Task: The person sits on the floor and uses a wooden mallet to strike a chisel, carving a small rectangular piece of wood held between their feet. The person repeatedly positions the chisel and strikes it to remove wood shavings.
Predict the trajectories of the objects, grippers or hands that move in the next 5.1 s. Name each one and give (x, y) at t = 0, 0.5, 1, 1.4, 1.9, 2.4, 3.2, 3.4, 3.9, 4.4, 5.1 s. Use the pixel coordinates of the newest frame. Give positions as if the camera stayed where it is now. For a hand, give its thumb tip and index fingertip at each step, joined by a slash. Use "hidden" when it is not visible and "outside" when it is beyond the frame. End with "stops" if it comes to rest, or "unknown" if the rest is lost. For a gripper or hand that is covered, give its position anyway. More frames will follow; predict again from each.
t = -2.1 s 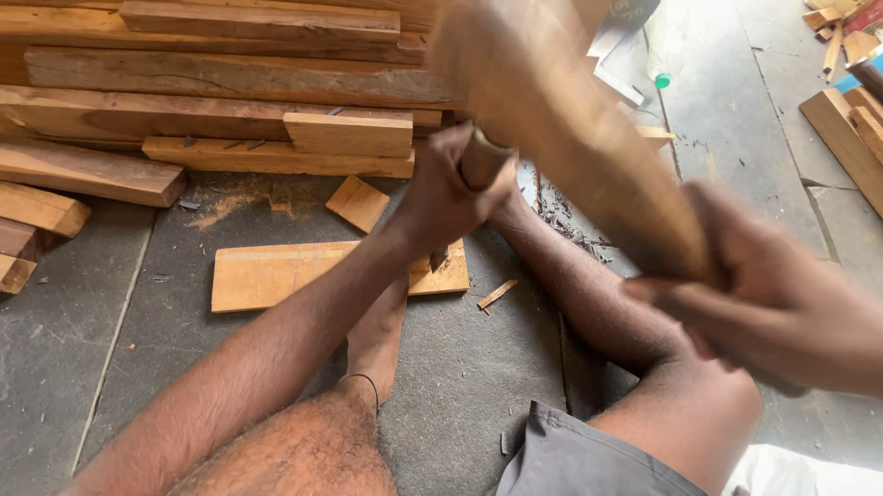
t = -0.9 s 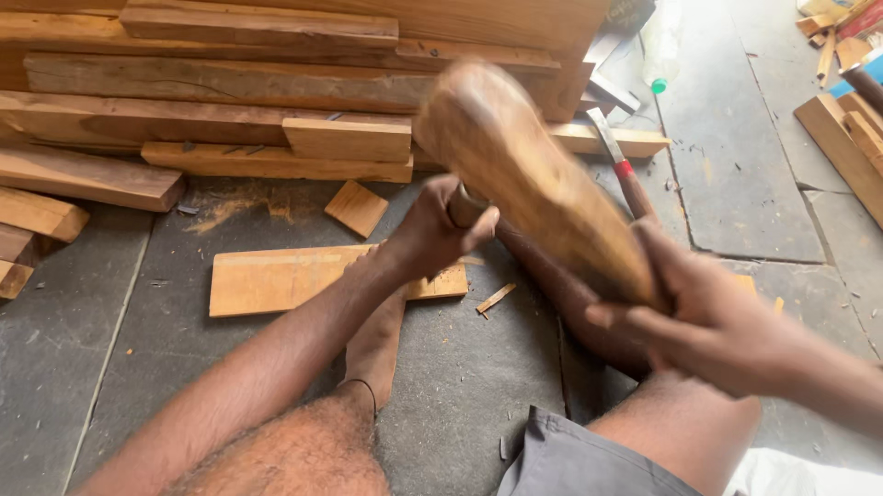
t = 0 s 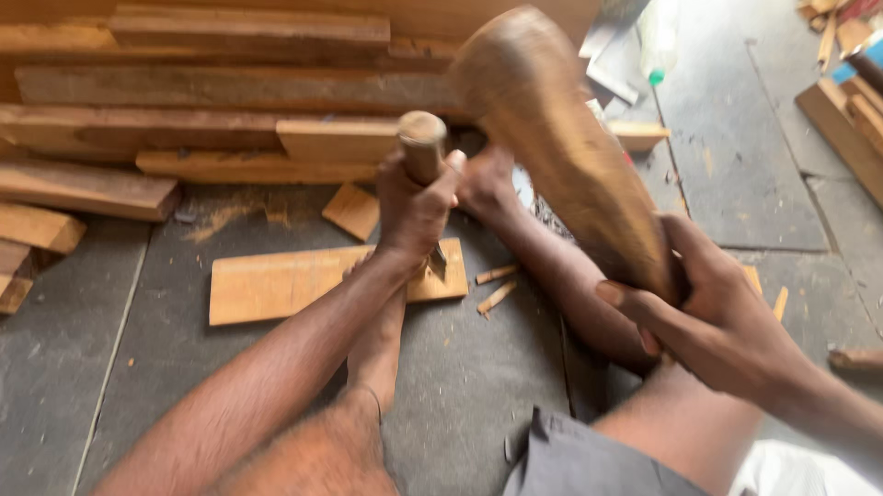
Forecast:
wooden mallet: (577, 165) (726, 154) (774, 299) (535, 187) (812, 164) (846, 249) (813, 201) (626, 133) (696, 126) (646, 124) (522, 167)
chisel with metal-ringed wooden handle: (428, 186) (459, 159) (462, 151) (449, 211) (452, 167) (464, 180) (462, 169) (453, 165) (442, 155) (438, 175) (434, 200)
left hand: (468, 152)/(456, 168) (510, 142)/(500, 127) (515, 128)/(511, 123) (498, 200)/(485, 188) (504, 150)/(502, 129) (510, 168)/(506, 148) (503, 168)/(498, 150) (495, 164)/(490, 144) (482, 154)/(471, 137) (478, 170)/(464, 159) (473, 199)/(460, 186)
right hand: (610, 294)/(631, 259) (666, 246)/(689, 198) (600, 285)/(617, 231) (653, 325)/(662, 253) (768, 258)/(766, 284) (650, 178)/(632, 203) (455, 148)/(452, 128) (440, 139)/(441, 123) (428, 133)/(439, 108) (599, 256)/(617, 206) (610, 320)/(636, 254)

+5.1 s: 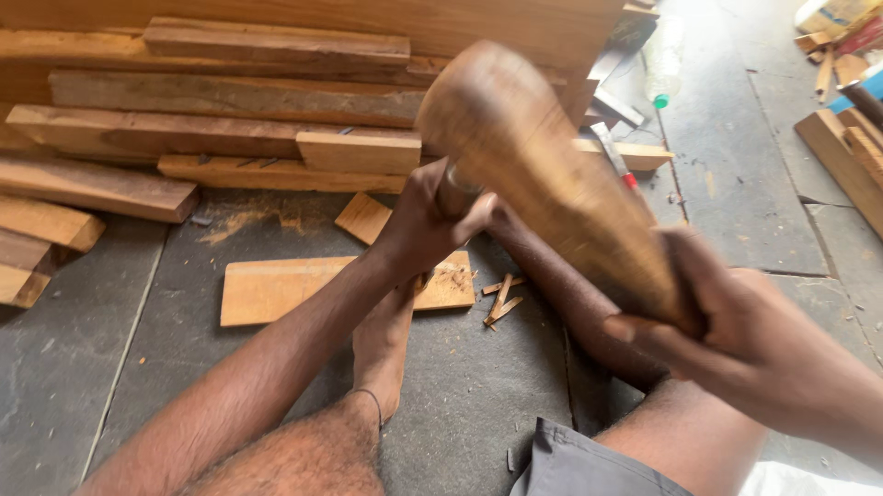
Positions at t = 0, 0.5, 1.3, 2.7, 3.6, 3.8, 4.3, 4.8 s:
wooden mallet: (566, 200) (575, 213) (534, 268) (498, 262) (537, 224) (688, 223) (609, 207) (549, 195)
chisel with metal-ringed wooden handle: (448, 209) (444, 191) (462, 111) (475, 173) (474, 147) (501, 172) (485, 168) (457, 227)
left hand: (487, 209)/(474, 196) (487, 176)/(474, 187) (554, 71)/(534, 112) (528, 157)/(518, 139) (515, 140)/(503, 131) (541, 167)/(536, 147) (529, 167)/(517, 151) (495, 222)/(490, 206)
right hand: (620, 331)/(646, 267) (566, 306)/(586, 263) (436, 302)/(438, 269) (509, 314)/(527, 261) (532, 301)/(550, 267) (593, 275)/(615, 235) (525, 197)/(537, 159) (642, 306)/(653, 261)

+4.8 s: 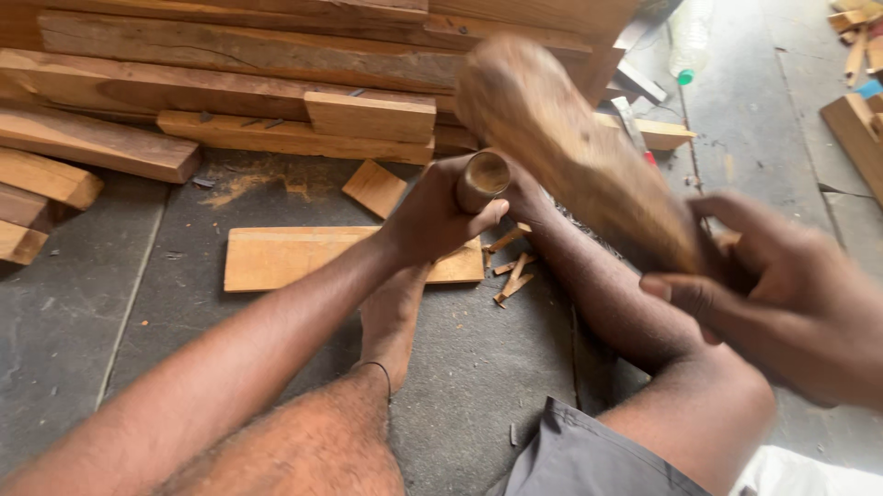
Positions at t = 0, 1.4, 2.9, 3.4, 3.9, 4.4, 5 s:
wooden mallet: (586, 165) (518, 236) (497, 232) (774, 243) (744, 165) (726, 119) (618, 122)
chisel with metal-ringed wooden handle: (469, 204) (490, 135) (488, 118) (489, 138) (501, 145) (494, 133) (464, 135)
left hand: (510, 200)/(506, 182) (558, 118)/(541, 100) (537, 106)/(517, 110) (532, 133)/(530, 117) (546, 149)/(541, 116) (539, 139)/(521, 117) (505, 140)/(500, 118)
right hand: (663, 292)/(675, 246) (449, 255)/(441, 239) (512, 279)/(525, 254) (633, 304)/(627, 316) (463, 146)/(483, 112) (460, 149)/(475, 109) (623, 210)/(643, 166)

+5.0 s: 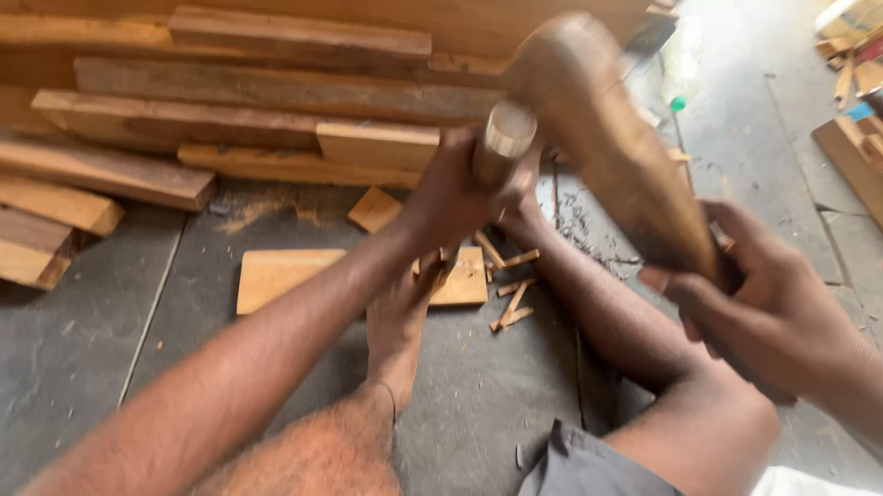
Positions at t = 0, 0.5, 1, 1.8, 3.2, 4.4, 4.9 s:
wooden mallet: (628, 172) (620, 264) (610, 259) (539, 343) (539, 343) (692, 183) (613, 195)
chisel with metal-ringed wooden handle: (484, 176) (511, 179) (513, 176) (499, 181) (525, 199) (512, 183) (478, 214)
left hand: (522, 182)/(518, 162) (560, 180)/(548, 165) (565, 177)/(548, 164) (546, 182)/(528, 168) (567, 208)/(560, 190) (555, 189)/(548, 165) (519, 217)/(509, 210)
right hand: (633, 248)/(652, 207) (604, 321)/(614, 300) (603, 349)/(629, 316) (460, 283)/(458, 260) (465, 285)/(459, 269) (714, 299)/(726, 245) (666, 318)/(685, 244)

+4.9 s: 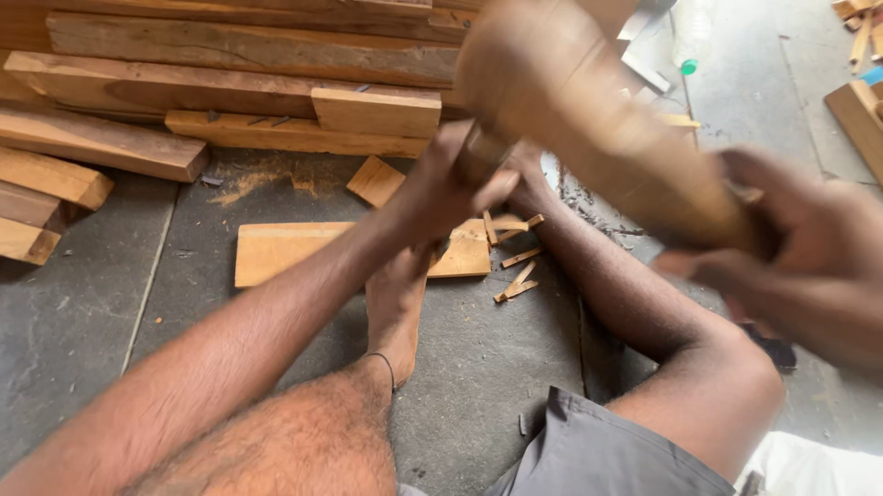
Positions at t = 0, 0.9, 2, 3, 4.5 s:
wooden mallet: (614, 145) (529, 250) (529, 250) (529, 250) (858, 306)
chisel with metal-ringed wooden handle: (469, 172) (477, 130) (488, 133) (482, 108) (497, 105)
left hand: (513, 174)/(503, 166) (529, 117)/(506, 128) (540, 123)/(518, 123) (530, 85)/(511, 98) (544, 104)/(522, 100)
right hand: (666, 274)/(688, 198) (476, 251)/(484, 214) (456, 245)/(452, 235) (459, 244)/(452, 233) (484, 149)/(495, 123)

